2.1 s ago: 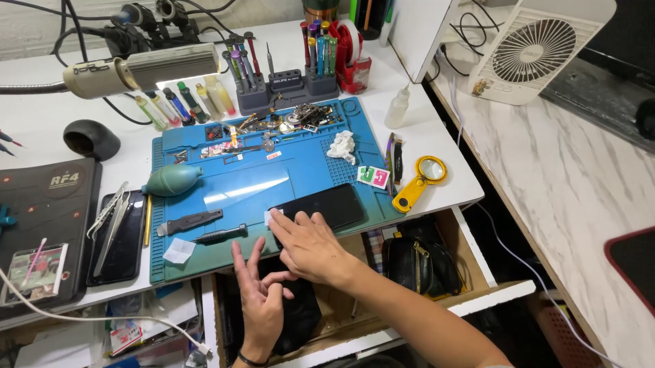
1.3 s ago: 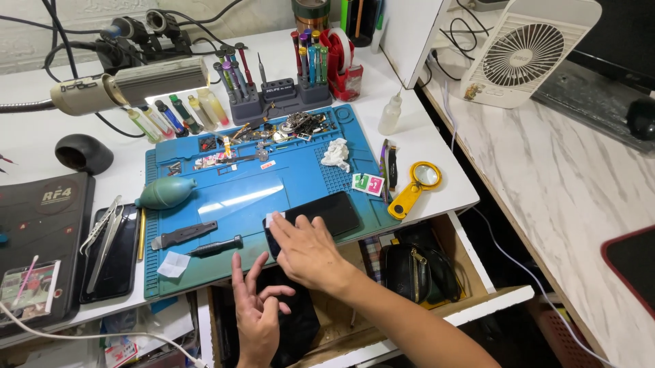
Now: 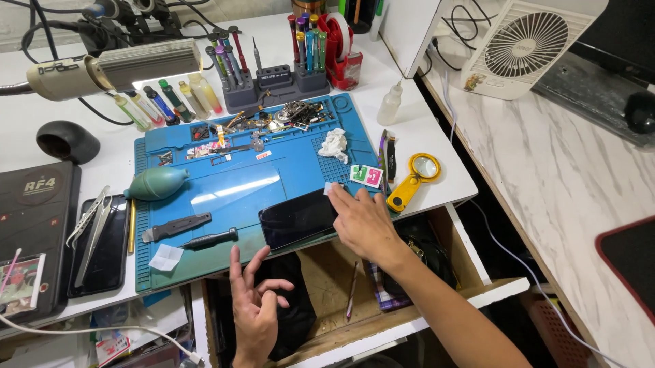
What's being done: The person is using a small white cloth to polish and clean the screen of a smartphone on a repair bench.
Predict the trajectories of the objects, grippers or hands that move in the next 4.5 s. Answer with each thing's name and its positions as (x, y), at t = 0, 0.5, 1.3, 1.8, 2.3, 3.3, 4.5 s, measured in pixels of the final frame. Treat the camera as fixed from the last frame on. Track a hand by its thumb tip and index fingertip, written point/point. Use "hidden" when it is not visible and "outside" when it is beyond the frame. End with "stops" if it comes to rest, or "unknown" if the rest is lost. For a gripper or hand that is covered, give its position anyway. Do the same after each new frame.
small white cleaning cloth: (332, 189) (262, 214) (264, 213) (338, 189) (263, 215) (272, 211) (291, 210)
right hand: (341, 217)/(331, 190) (269, 244)/(260, 216) (271, 244)/(262, 217) (345, 217)/(337, 191) (271, 243)/(261, 217) (284, 240)/(271, 213) (306, 237)/(288, 214)

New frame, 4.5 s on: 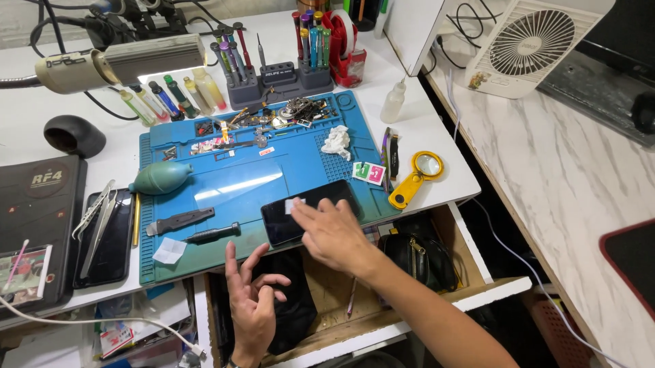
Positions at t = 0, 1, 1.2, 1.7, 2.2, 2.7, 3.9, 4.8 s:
small white cleaning cloth: (294, 205) (278, 218) (271, 220) (319, 206) (271, 221) (263, 211) (281, 213) (316, 191)
right hand: (308, 233)/(290, 210) (288, 246)/(275, 221) (283, 248)/(268, 221) (330, 237)/(316, 212) (282, 248)/(268, 222) (272, 237)/(261, 213) (296, 238)/(280, 217) (329, 214)/(314, 194)

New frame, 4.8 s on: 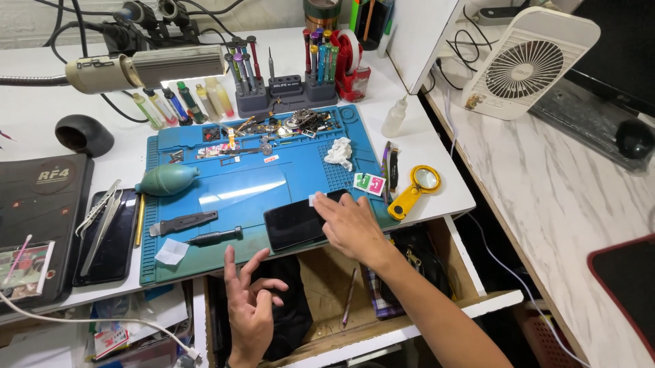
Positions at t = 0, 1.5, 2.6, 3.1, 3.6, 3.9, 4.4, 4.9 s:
small white cleaning cloth: (316, 199) (265, 218) (345, 206) (277, 230) (344, 209) (316, 219) (328, 219) (293, 228)
left hand: (264, 291)/(228, 246) (263, 292)/(229, 247) (261, 290)/(226, 248) (261, 290)/(223, 248) (262, 290)/(228, 249) (298, 303)/(290, 250) (307, 328)/(315, 335) (306, 332)/(315, 335)
right hand: (328, 222)/(314, 202) (274, 243)/(262, 219) (356, 232)/(343, 211) (285, 260)/(274, 233) (355, 236)/(343, 215) (326, 248)/(312, 224) (340, 249)/(327, 222) (303, 257)/(291, 233)

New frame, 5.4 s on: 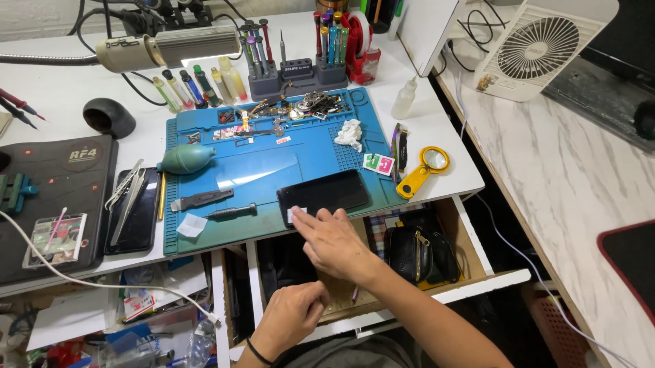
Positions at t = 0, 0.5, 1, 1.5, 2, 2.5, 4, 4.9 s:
small white cleaning cloth: (296, 215) (287, 218) (303, 213) (280, 200) (278, 194) (307, 184) (301, 185) (299, 190)
left hand: (315, 300)/(321, 308) (317, 306)/(323, 311) (313, 300)/(315, 309) (326, 312)/(326, 318) (322, 313)/(326, 320) stops
right hand: (308, 242)/(294, 218) (299, 248)/(285, 220) (316, 243)/(300, 216) (288, 229)/(278, 201) (286, 220)/(276, 196) (316, 209)/(305, 188) (308, 210)/(299, 188) (305, 217)/(297, 194)

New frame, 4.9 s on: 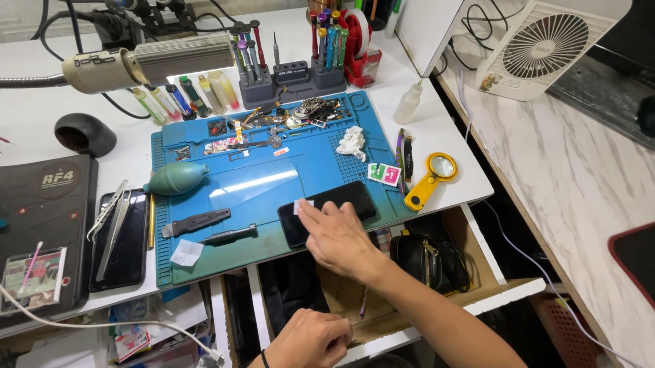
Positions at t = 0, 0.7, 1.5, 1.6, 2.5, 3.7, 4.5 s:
small white cleaning cloth: (303, 206) (345, 191) (282, 207) (282, 208) (310, 235) (359, 213) (327, 222)
left hand: (333, 339)/(337, 346) (333, 339)/(339, 349) (358, 323)/(329, 332) (354, 318)/(326, 329) (331, 329)/(333, 338) (327, 333)/(334, 342) (338, 340)/(336, 343)
right hand: (311, 236)/(301, 211) (356, 219)/(341, 196) (300, 235)/(279, 209) (303, 236)/(281, 210) (323, 270)/(309, 239) (365, 247)/(356, 213) (337, 258)/(325, 226)

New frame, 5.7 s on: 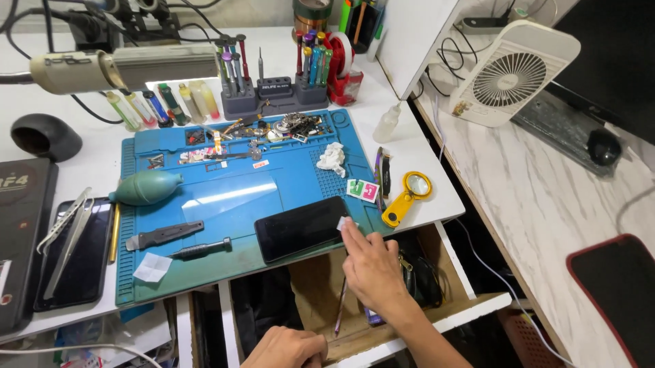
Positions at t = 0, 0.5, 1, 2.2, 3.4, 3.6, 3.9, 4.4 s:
small white cleaning cloth: (345, 223) (339, 216) (330, 214) (286, 228) (311, 211) (278, 237) (291, 226) (310, 219)
left hand: (324, 363)/(313, 366) (336, 354)/(312, 358) (336, 354)/(309, 360) (326, 352)/(305, 357) (308, 350)/(314, 362) stops
right hand: (348, 256)/(343, 226) (346, 250)/(335, 219) (338, 249)/(326, 218) (295, 264)/(283, 230) (319, 243)/(307, 211) (291, 272)/(277, 241) (302, 257)/(288, 228) (321, 252)/(308, 222)

